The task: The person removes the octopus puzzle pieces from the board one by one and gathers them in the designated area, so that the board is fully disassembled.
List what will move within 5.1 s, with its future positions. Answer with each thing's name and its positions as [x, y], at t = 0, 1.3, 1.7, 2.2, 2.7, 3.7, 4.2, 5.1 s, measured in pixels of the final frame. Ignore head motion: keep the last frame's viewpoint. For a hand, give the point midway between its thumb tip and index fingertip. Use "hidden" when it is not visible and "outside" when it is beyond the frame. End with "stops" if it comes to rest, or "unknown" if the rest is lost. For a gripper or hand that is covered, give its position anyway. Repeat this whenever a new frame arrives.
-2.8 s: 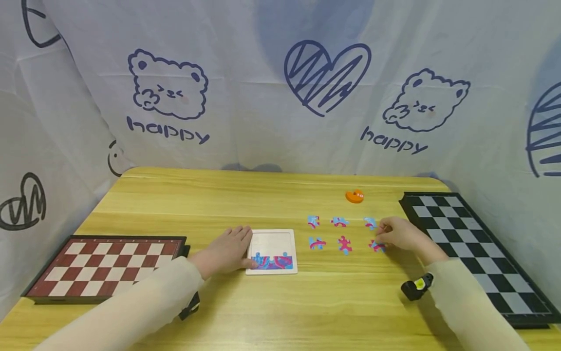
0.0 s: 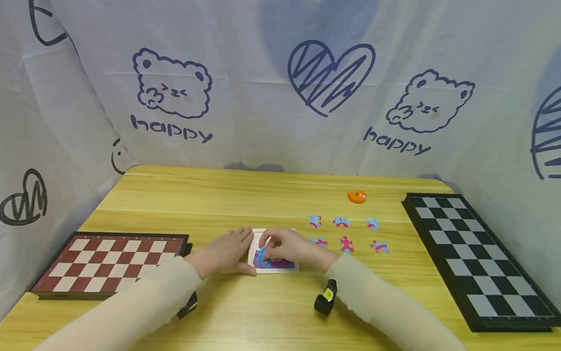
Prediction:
blue and purple corner puzzle piece: [260, 258] [322, 275] stops
blue and purple edge puzzle piece: [273, 264] [273, 264] [273, 264] [273, 264] [272, 262] [273, 261] [274, 262] [333, 265]
right hand: [262, 247] [319, 263] [320, 264] [304, 254] [276, 254] [276, 254] [278, 253] [333, 255]

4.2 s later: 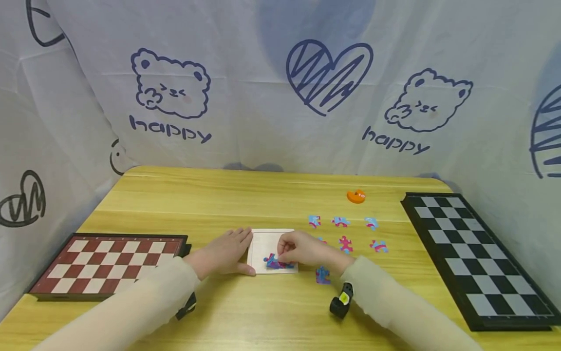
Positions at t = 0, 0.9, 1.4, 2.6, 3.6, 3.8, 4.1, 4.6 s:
blue and purple edge puzzle piece: [273, 262] [332, 265] [354, 279] stops
right hand: [277, 253] [332, 254] [351, 267] [297, 248] [285, 249] stops

